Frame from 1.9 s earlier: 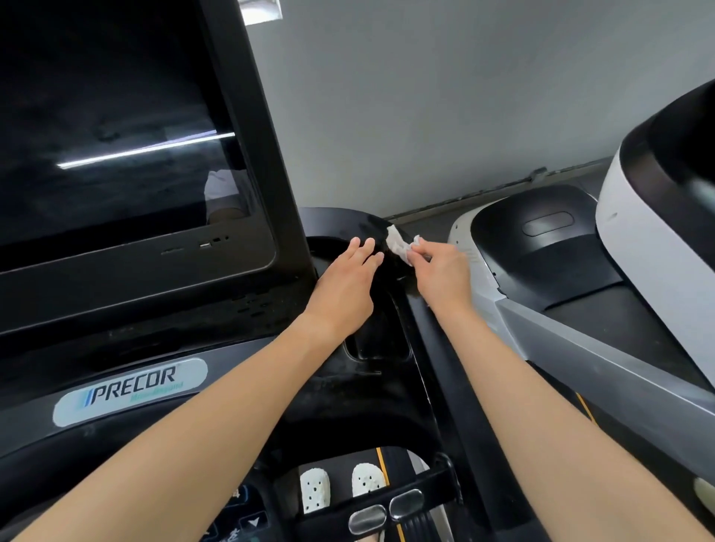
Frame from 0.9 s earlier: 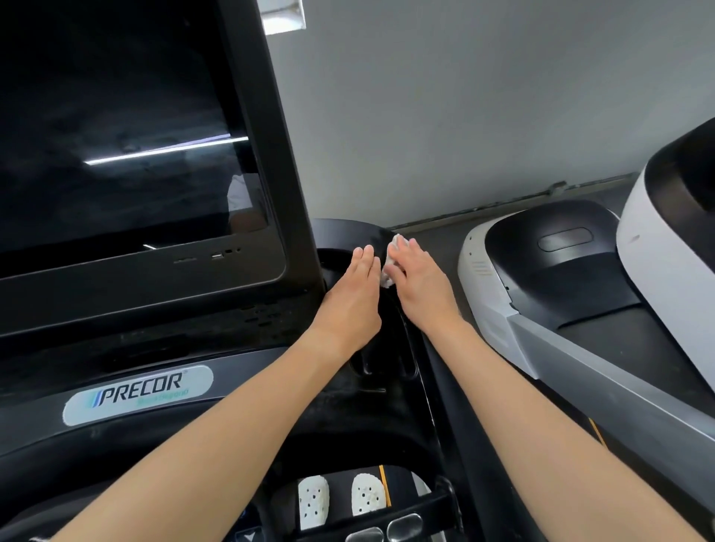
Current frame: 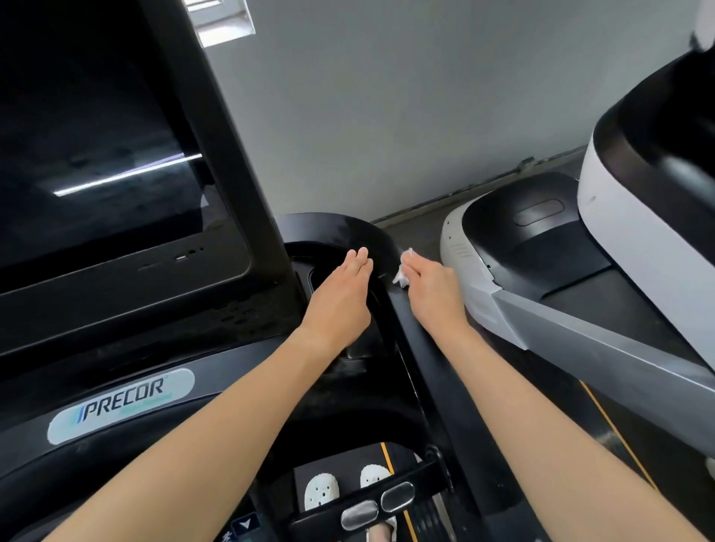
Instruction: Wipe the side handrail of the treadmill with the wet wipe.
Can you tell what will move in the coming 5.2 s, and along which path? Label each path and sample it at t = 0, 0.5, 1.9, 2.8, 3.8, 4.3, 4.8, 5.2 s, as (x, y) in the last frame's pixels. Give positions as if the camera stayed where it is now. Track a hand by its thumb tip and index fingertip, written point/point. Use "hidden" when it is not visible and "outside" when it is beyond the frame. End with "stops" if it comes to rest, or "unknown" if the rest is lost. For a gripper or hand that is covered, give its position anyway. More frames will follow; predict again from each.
crumpled white wet wipe: (403, 270) (404, 272) (403, 286) (422, 300) (404, 303) (405, 311) (398, 317) (410, 318)
left hand: (356, 292)/(368, 248) (352, 294)/(370, 249) (360, 307)/(379, 268) (368, 306)/(378, 278) (368, 309)/(380, 266) (360, 322)/(388, 283) (364, 326)/(393, 286) (363, 334)/(385, 291)
right hand: (413, 265)/(408, 279) (414, 265)/(407, 274) (409, 280)/(411, 290) (432, 295)/(426, 310) (411, 297)/(413, 303) (400, 332)/(404, 306) (402, 333)/(398, 329) (417, 316)/(421, 316)

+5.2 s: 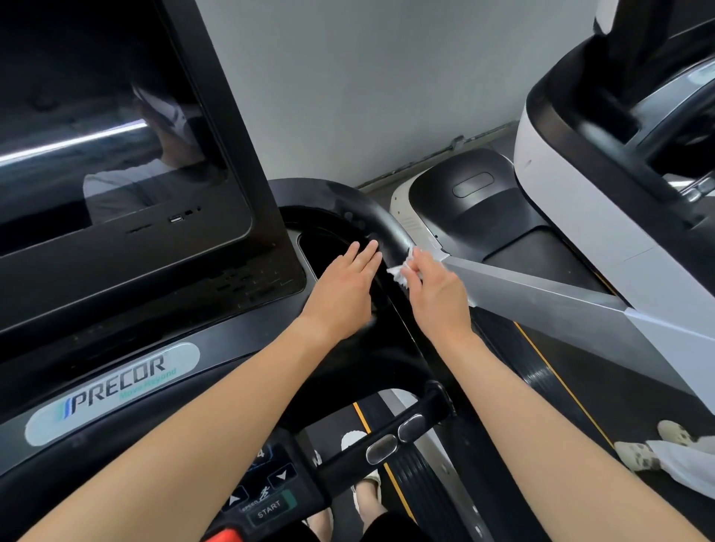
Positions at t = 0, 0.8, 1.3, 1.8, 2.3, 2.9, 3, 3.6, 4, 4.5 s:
crumpled white wet wipe: (403, 269) (359, 229) (384, 247) (404, 264) (408, 258) (407, 282) (411, 300) (414, 310) (391, 283) (384, 280)
left hand: (360, 290)/(377, 247) (337, 257)/(334, 211) (382, 309)/(368, 318) (397, 333)/(381, 308) (395, 331)/(381, 305) (396, 331)/(378, 307) (396, 331)/(378, 305) (396, 333)/(377, 308) stops
right hand: (411, 266)/(412, 266) (365, 238)/(359, 223) (390, 246)/(385, 236) (413, 262)/(408, 252) (422, 259)/(413, 266) (412, 283)/(412, 278) (419, 301)/(415, 294) (418, 331)/(415, 312) (409, 311)/(395, 284) (394, 317)/(381, 278)

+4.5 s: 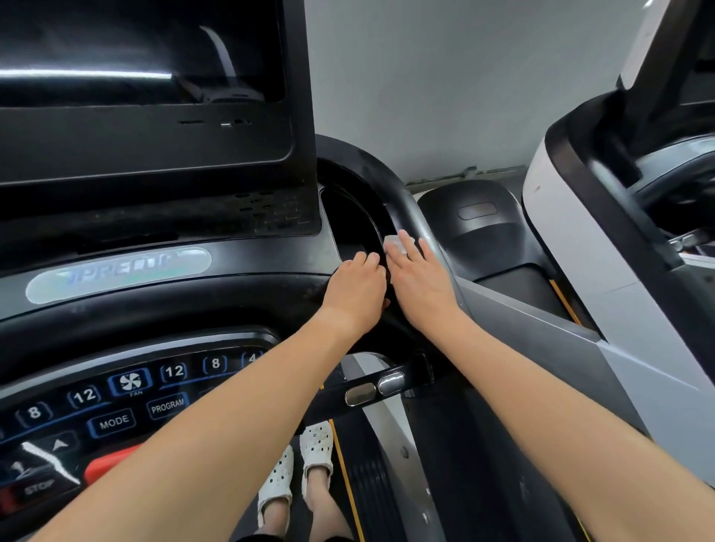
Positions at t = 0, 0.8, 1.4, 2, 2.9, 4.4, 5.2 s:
crumpled white wet wipe: (393, 246) (426, 297) (434, 296) (451, 294) (448, 300) (457, 334) (442, 324)
left hand: (390, 292)/(377, 272) (387, 292)/(377, 278) (383, 306)/(378, 290) (425, 314)/(427, 287) (422, 314)/(426, 278) (426, 379)/(406, 337) (419, 378)/(409, 359)
right hand: (395, 282)/(390, 243) (434, 319)/(431, 286) (441, 305)/(442, 282) (465, 316)/(450, 293) (447, 315)/(447, 292) (465, 359)/(459, 324) (443, 359)/(438, 334)

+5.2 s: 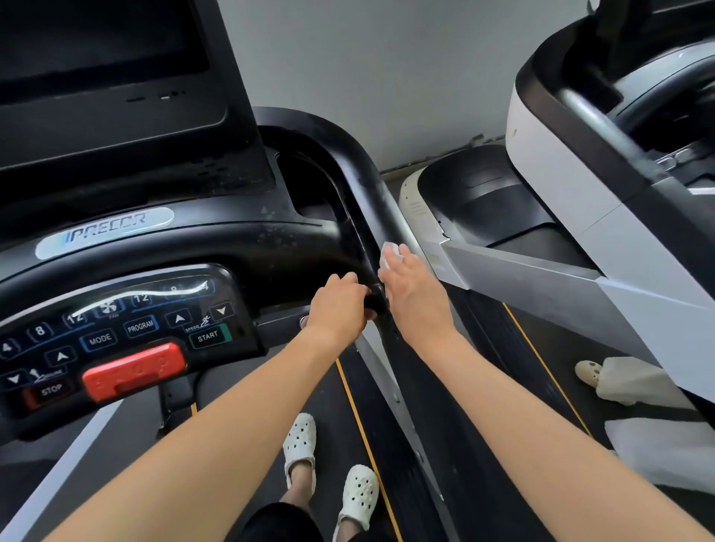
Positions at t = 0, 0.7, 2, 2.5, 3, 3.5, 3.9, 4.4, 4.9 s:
crumpled white wet wipe: (389, 255) (385, 294) (413, 252) (420, 273) (415, 295) (408, 318) (400, 306) (427, 312) (436, 302)
left hand: (373, 307)/(366, 294) (373, 305)/(361, 292) (367, 305)/(364, 296) (364, 305)/(365, 297) (360, 314)/(367, 285) (367, 330)/(366, 293) (361, 335)/(365, 293) (370, 335)/(367, 297) (398, 335)/(403, 309)
right hand: (393, 287)/(386, 265) (396, 322)/(383, 298) (421, 262)/(414, 263) (427, 278)/(419, 288) (424, 302)/(418, 301) (416, 325)/(409, 328) (420, 327)/(406, 322) (435, 331)/(427, 309) (443, 312)/(441, 292)

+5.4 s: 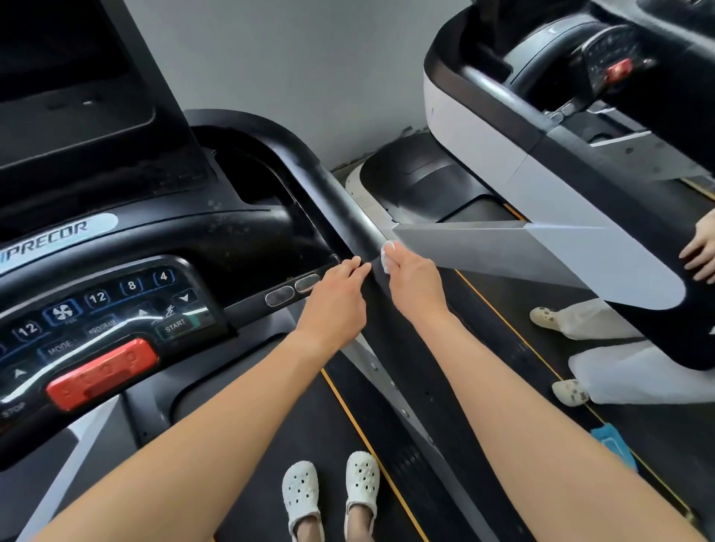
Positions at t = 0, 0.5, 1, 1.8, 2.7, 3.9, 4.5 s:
crumpled white wet wipe: (387, 257) (378, 256) (389, 267) (402, 280) (385, 274) (409, 291) (419, 289)
left hand: (354, 291)/(362, 259) (353, 296)/(363, 261) (355, 295)/(364, 261) (355, 296)/(365, 261) (351, 307)/(363, 259) (384, 314)/(374, 277) (396, 307)/(378, 281)
right hand: (398, 263)/(391, 267) (386, 266)/(381, 242) (400, 272)/(392, 265) (412, 296)/(409, 262) (380, 292)/(376, 264) (418, 294)/(422, 290) (429, 294)/(431, 289)

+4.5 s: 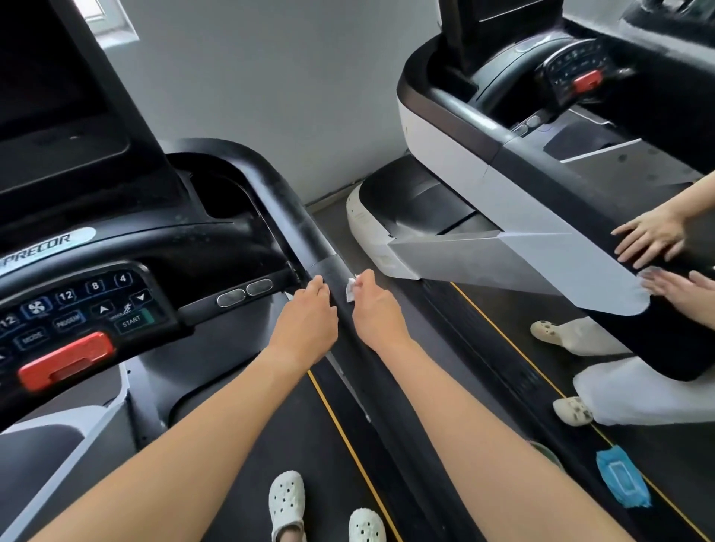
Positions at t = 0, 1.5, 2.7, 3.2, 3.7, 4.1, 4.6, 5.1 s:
crumpled white wet wipe: (352, 289) (345, 269) (326, 301) (321, 324) (309, 321) (296, 284) (291, 280) (294, 292)
left hand: (330, 306)/(319, 283) (329, 305)/(321, 279) (308, 315)/(314, 281) (277, 316)/(295, 278) (262, 321)/(264, 283) (265, 319)/(260, 281) (265, 317)/(261, 280) (271, 319)/(264, 284)
right hand: (361, 294)/(364, 290) (355, 274)/(354, 272) (332, 323)/(323, 311) (334, 346)/(323, 328) (320, 351)/(304, 323) (308, 314)/(292, 286) (303, 306)/(290, 280) (308, 319)/(293, 292)

